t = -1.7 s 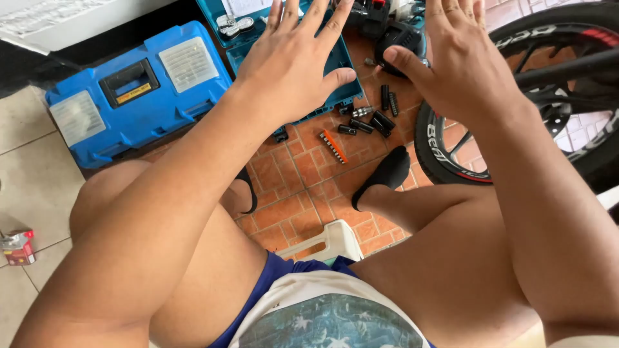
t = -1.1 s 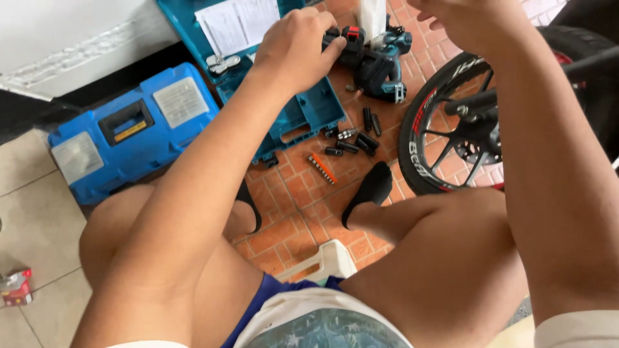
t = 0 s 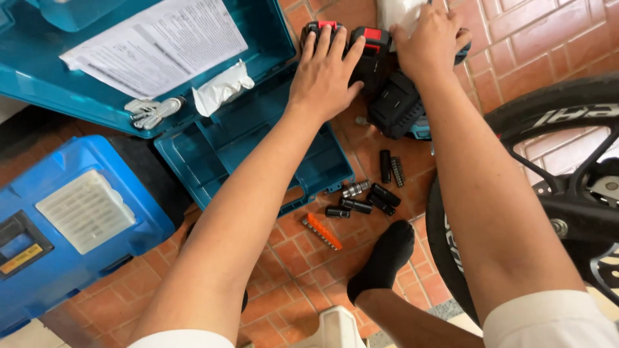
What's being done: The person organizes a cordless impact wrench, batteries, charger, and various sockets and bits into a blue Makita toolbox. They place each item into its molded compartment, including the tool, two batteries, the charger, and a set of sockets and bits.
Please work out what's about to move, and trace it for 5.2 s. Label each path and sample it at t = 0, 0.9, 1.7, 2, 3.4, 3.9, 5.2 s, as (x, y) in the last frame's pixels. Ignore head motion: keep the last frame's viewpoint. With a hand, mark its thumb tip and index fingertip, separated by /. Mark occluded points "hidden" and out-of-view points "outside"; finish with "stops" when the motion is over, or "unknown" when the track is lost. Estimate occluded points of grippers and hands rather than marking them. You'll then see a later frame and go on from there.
teal cordless impact wrench: (455, 60) (455, 60) (454, 76) (490, 62) (451, 125) (371, 143) (428, 131)
black battery charger with cord: (395, 104) (395, 104) (395, 104) (395, 104) (388, 134) hidden (401, 161)
translucent white plastic bag: (399, 15) (360, 10) (369, 20) stops
left hand: (362, 81)/(362, 37) (333, 75)/(364, 44) (388, 126)/(389, 94) (404, 151)/(404, 119) (370, 116)/(374, 108) (367, 131)/(357, 81) (413, 121)/(409, 71)
right hand: (396, 27)/(417, 21) (395, 12)/(395, 9) (449, 81)/(461, 87) (491, 64)/(495, 75) (460, 127)/(439, 129) (372, 149)/(366, 135) (403, 143)/(408, 123)

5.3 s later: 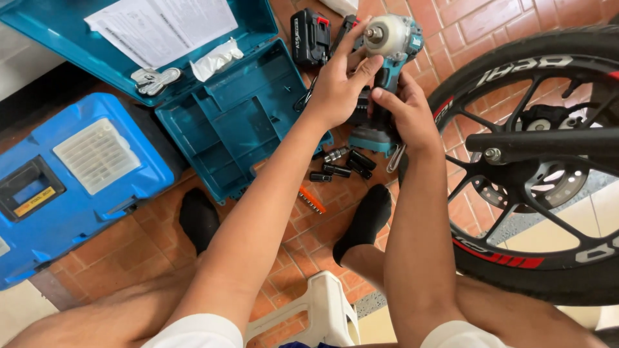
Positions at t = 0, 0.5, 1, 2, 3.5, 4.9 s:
teal cordless impact wrench: (389, 70) (407, 63) (399, 59) (411, 57) (448, 41) (410, 53)
left hand: (379, 59)/(369, 18) (390, 55)/(388, 16) (382, 47)/(381, 8) (384, 48)/(382, 10) (399, 21)/(410, 5) (376, 39)/(377, 26)
right hand: (372, 89)/(375, 79) (384, 87)/(395, 65) (376, 85)/(387, 57) (383, 82)/(400, 66) (425, 56)/(450, 36) (408, 57)/(408, 46)

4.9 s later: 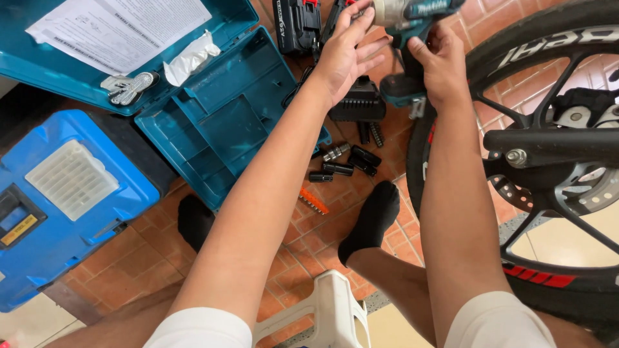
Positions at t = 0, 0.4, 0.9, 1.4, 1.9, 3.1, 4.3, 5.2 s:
black battery with red latch: (298, 24) (298, 24) (298, 24) (298, 24) (298, 24) (290, 29) (262, 59) (152, 159)
black battery charger with cord: (358, 102) (358, 102) (352, 106) (351, 103) (343, 106) (344, 100) stops
left hand: (369, 20)/(371, 2) (370, 70)/(372, 63) (360, 125)/(365, 96) (354, 124)/(348, 76) (330, 85)/(330, 82) (267, 82)/(273, 76) (198, 84)/(225, 60) (136, 149)/(159, 127)
right hand: (411, 37)/(410, 23) (413, 36)/(412, 48) (414, 35)/(414, 46) (410, 39)/(418, 57) (405, 34)/(419, 28) (299, 42)/outside (273, 54)/(279, 29) (176, 140)/(170, 103)

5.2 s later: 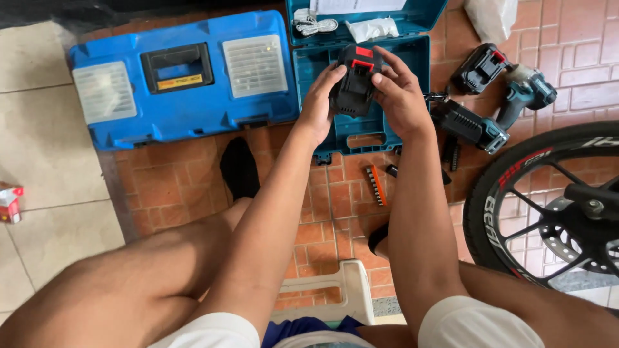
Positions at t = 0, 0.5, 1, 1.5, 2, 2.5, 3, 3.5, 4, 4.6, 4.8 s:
black battery with red latch: (356, 80) (374, 118) (353, 91) (322, 75) (340, 82) (336, 75) (316, 74) (319, 79) (320, 79) (318, 69) (318, 69)
left hand: (341, 68)/(351, 63) (355, 100)/(372, 113) (338, 92)/(333, 88) (326, 112)/(311, 106) (356, 97)/(317, 91) (331, 86)/(337, 91) (302, 123)/(300, 123) (305, 122)/(313, 123) (302, 121)/(306, 137) (373, 85)/(373, 77) (413, 82)/(414, 67)
right hand: (376, 77)/(375, 50) (385, 107)/(380, 85) (352, 81)/(353, 68) (336, 65)/(333, 49) (364, 56)/(348, 53) (348, 69)/(348, 53) (307, 72)/(322, 48) (327, 69)/(325, 60) (327, 83)/(325, 56) (403, 66)/(409, 52) (455, 59)/(461, 49)

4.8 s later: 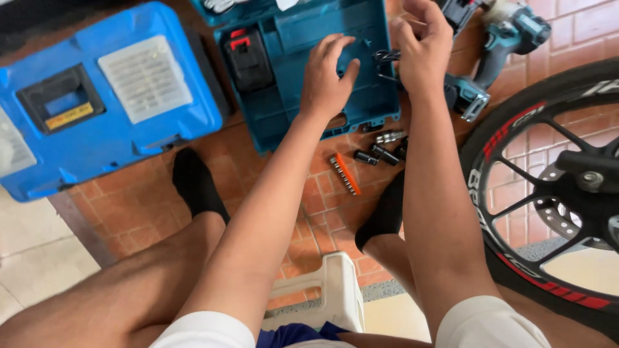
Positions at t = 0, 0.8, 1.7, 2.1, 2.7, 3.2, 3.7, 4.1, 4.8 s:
black battery with red latch: (460, 12) (448, 8) (418, 1) (290, 78) (275, 111) (267, 115) stops
left hand: (356, 56)/(354, 37) (386, 60)/(383, 39) (330, 60)/(332, 48) (283, 92)/(264, 75) (267, 130)/(260, 119) (268, 122)/(241, 115) (266, 115)/(239, 103) (265, 121)/(240, 108) (279, 121)/(236, 105)
right hand: (400, 19)/(405, 3) (416, 19)/(486, 2) (391, 31)/outside (274, 105)/(307, 75) (273, 136)/(290, 107) (285, 106)/(286, 95) (243, 74)/(240, 29) (254, 80)/(246, 38) (331, 49)/(337, 30)

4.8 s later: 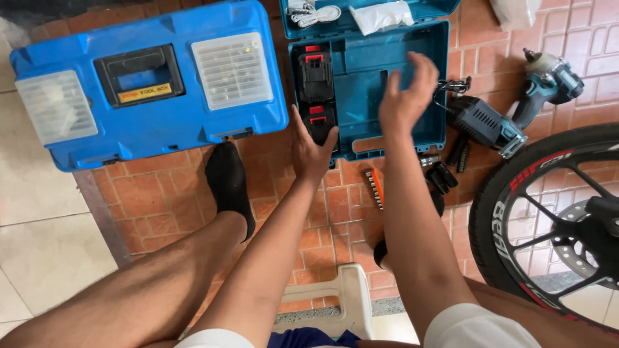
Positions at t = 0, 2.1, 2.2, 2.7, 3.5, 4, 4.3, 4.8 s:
teal molded tool case: (369, 43) hidden (372, 45) (399, 36) stops
small white packet: (381, 16) hidden (379, 19) (402, 53) stops
left hand: (333, 127)/(292, 105) (345, 116)/(352, 104) (348, 108)/(355, 93) (391, 66)/(381, 42) (441, 95)/(453, 56) (392, 91)/(402, 60) (410, 95)/(422, 64) (398, 87)/(400, 62)

